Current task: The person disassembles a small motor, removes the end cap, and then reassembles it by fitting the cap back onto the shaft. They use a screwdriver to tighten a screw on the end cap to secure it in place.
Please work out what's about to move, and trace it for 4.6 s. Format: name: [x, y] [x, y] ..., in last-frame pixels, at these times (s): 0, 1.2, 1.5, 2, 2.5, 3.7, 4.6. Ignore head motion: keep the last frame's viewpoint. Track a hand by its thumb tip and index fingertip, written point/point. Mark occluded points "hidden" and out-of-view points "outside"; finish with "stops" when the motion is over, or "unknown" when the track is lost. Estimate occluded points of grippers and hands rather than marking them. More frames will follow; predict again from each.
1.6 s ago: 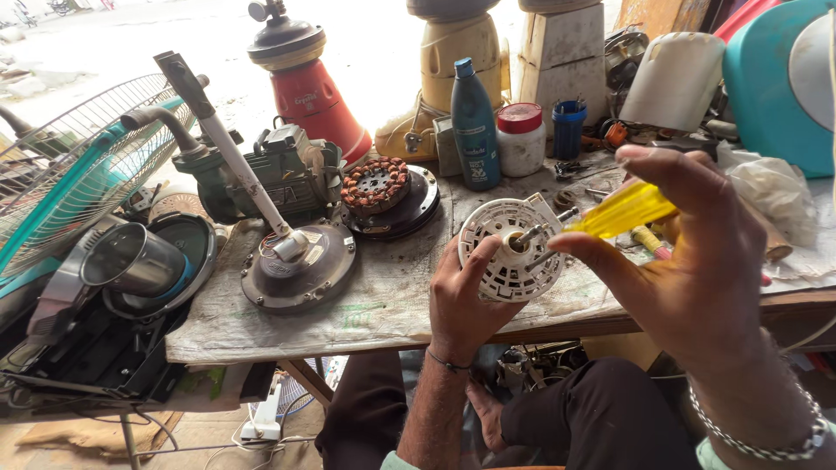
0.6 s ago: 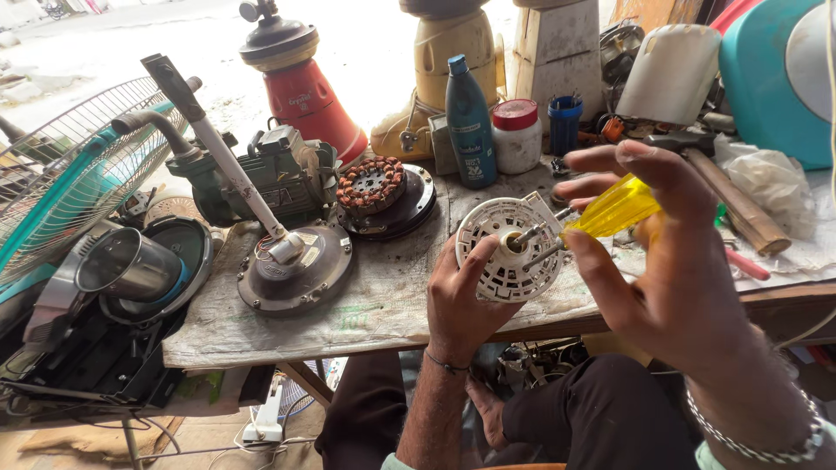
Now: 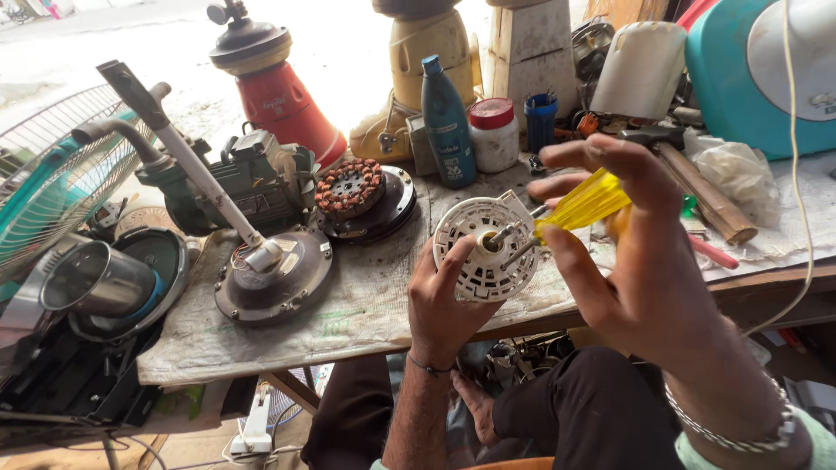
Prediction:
small motor with white end cap: [486, 247] [489, 247] [489, 247] [490, 246] [491, 248] [500, 281] [502, 279]
yellow-handled screwdriver: [573, 211] [585, 215] [584, 217] [591, 205] [562, 210] [517, 232] [510, 254]
left hand: [511, 282]/[474, 235] [512, 283]/[477, 235] [513, 283]/[477, 235] [513, 284]/[477, 234] [517, 283]/[478, 235] [520, 311]/[492, 266] [521, 306]/[493, 260]
right hand: [537, 245]/[584, 156] [546, 237]/[612, 151] [549, 243]/[604, 157] [577, 228]/[634, 150] [564, 223]/[570, 215] [512, 258]/[504, 238] [519, 272]/[494, 239]

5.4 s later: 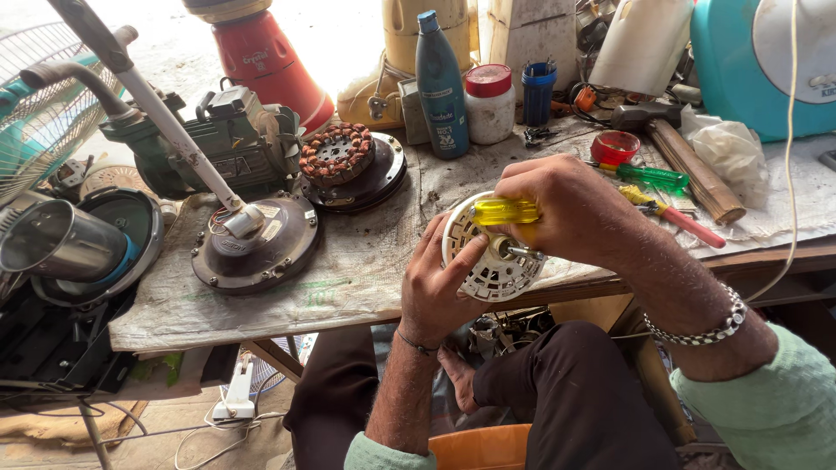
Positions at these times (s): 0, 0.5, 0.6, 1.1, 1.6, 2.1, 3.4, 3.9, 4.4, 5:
small motor with white end cap: [490, 249] [493, 240] [493, 239] [490, 237] [488, 236] [489, 235] [482, 232] stops
yellow-handled screwdriver: [504, 211] [596, 128] [623, 105] [613, 191] [597, 205] [593, 203] [553, 160] [542, 153] [543, 169] [550, 172]
left hand: [510, 280]/[485, 232] [505, 277]/[480, 230] [505, 274]/[480, 228] [503, 274]/[476, 226] [501, 271]/[474, 224] stops
right hand: [503, 227]/[507, 211] [576, 142]/[619, 76] [593, 134]/[641, 48] [583, 199]/[725, 152] [561, 212]/[665, 160] [557, 212]/[660, 157] [520, 185]/[598, 96] [498, 189]/[580, 68] [504, 196]/[560, 111] [510, 200]/[582, 117]

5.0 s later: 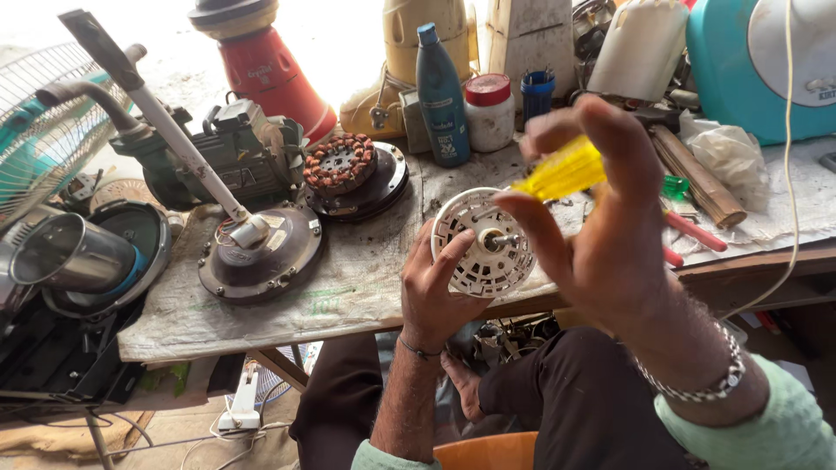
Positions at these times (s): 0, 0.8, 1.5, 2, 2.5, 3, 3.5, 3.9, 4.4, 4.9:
small motor with white end cap: [483, 243] [486, 242] [464, 226] [450, 249] [450, 241] stops
yellow-handled screwdriver: [549, 179] [548, 197] [574, 237] [553, 277] [544, 283] [546, 279] [538, 283] [536, 278] [546, 274] [537, 276]
left hand: [499, 278]/[471, 228] [501, 278]/[472, 230] [470, 261]/[463, 215] [429, 292]/[461, 241] [473, 254]/[449, 216] [487, 250]/[452, 218] [481, 249]/[448, 216] [486, 252]/[449, 217] stops
right hand: [510, 207]/[578, 126] [518, 222]/[575, 141] [575, 255]/[597, 220] [555, 299]/[548, 260] [555, 317]/[529, 273] [539, 296]/[533, 259] [535, 310]/[553, 286] [548, 304]/[545, 276] [552, 300]/[526, 258] [547, 299]/[527, 265]

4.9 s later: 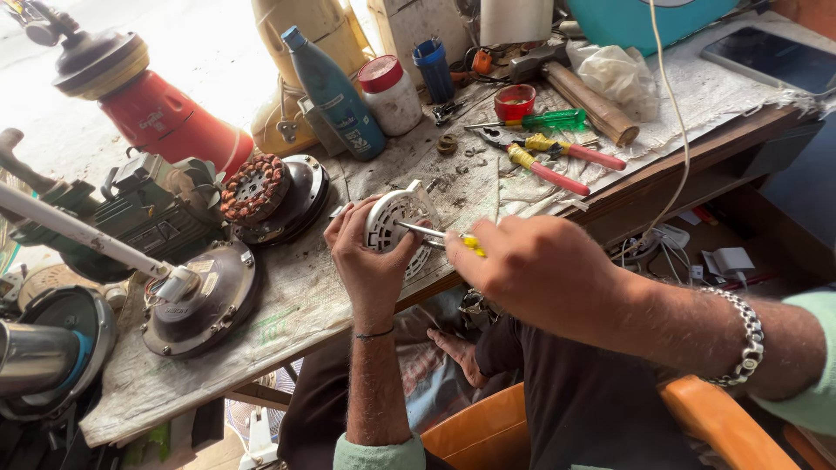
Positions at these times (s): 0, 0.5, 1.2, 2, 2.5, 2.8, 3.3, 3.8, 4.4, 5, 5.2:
yellow-handled screwdriver: [468, 242] [476, 236] [468, 240] [520, 255] [482, 288] [478, 287] [483, 279] [479, 274] [500, 269] [462, 150] [461, 153]
left hand: [422, 230]/[388, 204] [416, 227]/[388, 207] [418, 227]/[388, 201] [439, 271]/[361, 198] [412, 260]/[345, 209] [409, 258]/[348, 208] [413, 256]/[365, 209] [418, 254]/[370, 210] [427, 255]/[369, 206] [423, 252]/[376, 207] [413, 258]/[379, 208]
right hand: [483, 261]/[456, 234] [469, 250]/[463, 227] [491, 257]/[459, 235] [517, 272]/[513, 246] [484, 304]/[480, 276] [477, 300]/[476, 276] [497, 299]/[479, 276] [499, 293]/[486, 266] [507, 286]/[491, 251] [450, 164]/[455, 145] [450, 170]/[457, 151]

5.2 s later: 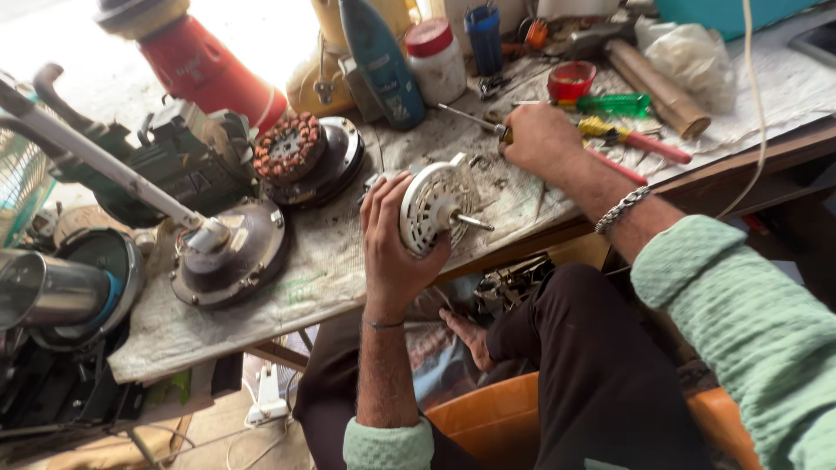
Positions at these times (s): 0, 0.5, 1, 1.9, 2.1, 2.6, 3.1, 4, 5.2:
yellow-handled screwdriver: [502, 132] [515, 168] [443, 232] [440, 231] [440, 234] [439, 233] [435, 226] [504, 231] [507, 271]
left hand: [441, 236]/[413, 181] [424, 253]/[405, 184] [434, 239]/[408, 179] [435, 244]/[412, 178] [435, 245]/[411, 178] [434, 244]/[411, 177] [445, 234]/[410, 177] [439, 233]/[414, 176] [431, 236]/[408, 180]
right hand: [488, 149]/[498, 129] [482, 183]/[474, 175] [446, 236]/[434, 227] [441, 225]/[427, 200] [441, 227]/[427, 203] [439, 217]/[427, 198] [441, 226]/[440, 219] [478, 251]/[499, 227] [514, 295]/[501, 256]

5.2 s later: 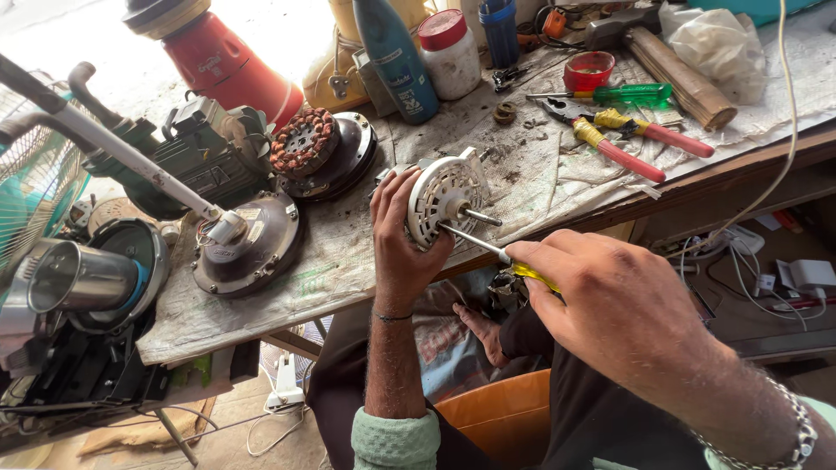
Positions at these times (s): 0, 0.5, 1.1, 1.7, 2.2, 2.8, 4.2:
right hand: [524, 290]/[512, 250] [530, 285]/[509, 249] [517, 282]/[550, 260] [522, 273]/[552, 263] [523, 278]/[548, 266] [510, 284]/[543, 247] [515, 282]/[544, 268]

